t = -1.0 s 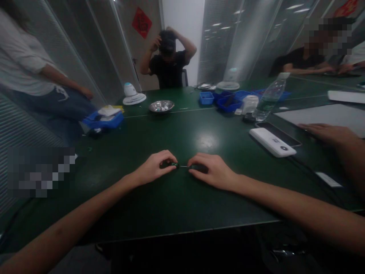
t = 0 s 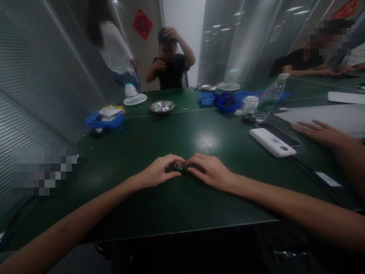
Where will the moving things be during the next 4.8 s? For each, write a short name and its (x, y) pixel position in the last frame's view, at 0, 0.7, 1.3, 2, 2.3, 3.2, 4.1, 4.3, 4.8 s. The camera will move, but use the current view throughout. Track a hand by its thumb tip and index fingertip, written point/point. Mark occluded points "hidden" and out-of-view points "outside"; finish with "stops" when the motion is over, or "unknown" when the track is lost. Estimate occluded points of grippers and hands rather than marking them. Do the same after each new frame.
small black plastic shell: (176, 168) (179, 168) (180, 171) (181, 170) (181, 170) (131, 138) stops
tiny green circuit board: (179, 167) (178, 167) (177, 168) (169, 167) (169, 167) (169, 167) (131, 136) (125, 135) (127, 138)
left hand: (181, 175)/(185, 164) (179, 174)/(180, 170) (179, 174)/(180, 170) (155, 147)/(165, 138) (168, 166)/(179, 161) (139, 141)/(138, 137) (134, 138)/(133, 135) (126, 135)/(125, 134) (128, 138)/(126, 136)

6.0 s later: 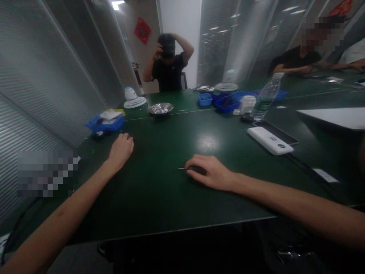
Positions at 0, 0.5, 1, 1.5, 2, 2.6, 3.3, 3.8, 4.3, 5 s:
small black plastic shell: (132, 140) (132, 140) (132, 141) (167, 156) (175, 169) (177, 171) (177, 171) (178, 171) (147, 149) (129, 144)
left hand: (134, 143)/(133, 142) (131, 141)/(132, 141) (133, 140)/(131, 139) (167, 156)/(167, 156) (178, 172)/(180, 170) (181, 177)/(183, 173) (181, 175)/(183, 172) (180, 179)/(183, 175) (146, 151)/(150, 149) (123, 148)/(123, 144)

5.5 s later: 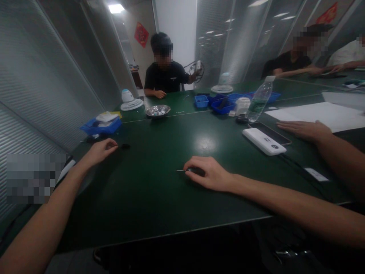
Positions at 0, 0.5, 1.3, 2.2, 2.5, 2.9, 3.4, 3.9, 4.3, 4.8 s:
left hand: (118, 148)/(116, 146) (116, 146)/(116, 144) (121, 144)/(120, 143) (121, 144)/(120, 141) (122, 144)/(120, 142) (128, 146)/(126, 144) (127, 147)/(125, 144) (126, 146)/(125, 144) (126, 146)/(129, 145) (126, 149)/(130, 146)

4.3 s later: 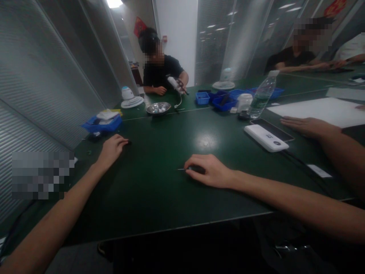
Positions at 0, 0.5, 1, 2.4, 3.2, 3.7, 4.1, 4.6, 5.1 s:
small black plastic shell: (128, 143) (128, 143) (128, 143) (172, 168) (172, 171) (172, 163) (170, 160) (123, 141) (123, 141)
left hand: (127, 143)/(130, 143) (127, 146)/(131, 144) (128, 143)/(129, 144) (175, 171)/(176, 171) (178, 177)/(178, 174) (172, 169)/(179, 165) (169, 163)/(175, 158) (122, 143)/(124, 140) (168, 170)/(175, 166)

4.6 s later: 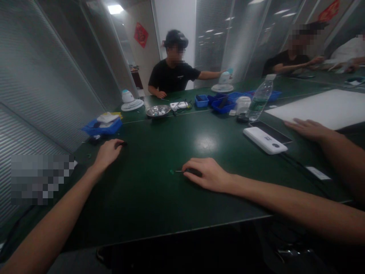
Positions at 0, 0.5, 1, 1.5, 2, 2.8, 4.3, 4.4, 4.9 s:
small black plastic shell: (123, 144) (123, 144) (123, 144) (123, 144) (123, 144) (123, 144) (124, 146) (124, 146) (168, 164)
tiny green circuit board: (172, 171) (172, 172) (138, 144) hidden hidden hidden hidden hidden (172, 165)
left hand: (122, 146)/(124, 143) (168, 173)/(175, 169) (138, 145)/(138, 144) (118, 143)/(117, 141) (124, 145)/(122, 143) (123, 145)/(123, 144) (125, 147)/(127, 145) (125, 147)/(126, 145) (170, 170)/(173, 163)

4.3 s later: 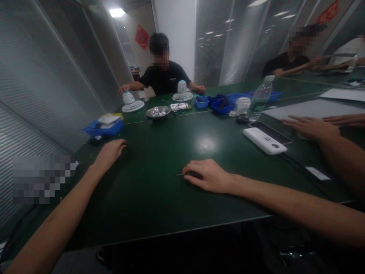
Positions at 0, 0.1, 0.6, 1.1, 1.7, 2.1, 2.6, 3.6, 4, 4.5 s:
small black plastic shell: (125, 146) (125, 146) (168, 164) (170, 169) (172, 171) (173, 170) (173, 172) (175, 171) (175, 172) (129, 147)
left hand: (126, 147)/(128, 145) (126, 147)/(127, 146) (171, 170)/(174, 163) (174, 173)/(176, 171) (174, 173)/(177, 171) (176, 174)/(178, 171) (181, 177)/(180, 175) (179, 177)/(181, 173) (174, 174)/(179, 172) (130, 149)/(130, 146)
right hand: (187, 179)/(184, 174) (187, 179)/(184, 175) (187, 174)/(184, 168) (188, 174)/(184, 170) (187, 176)/(183, 171) (186, 175)/(182, 171) (183, 176)/(180, 172) (184, 172)/(182, 169) stops

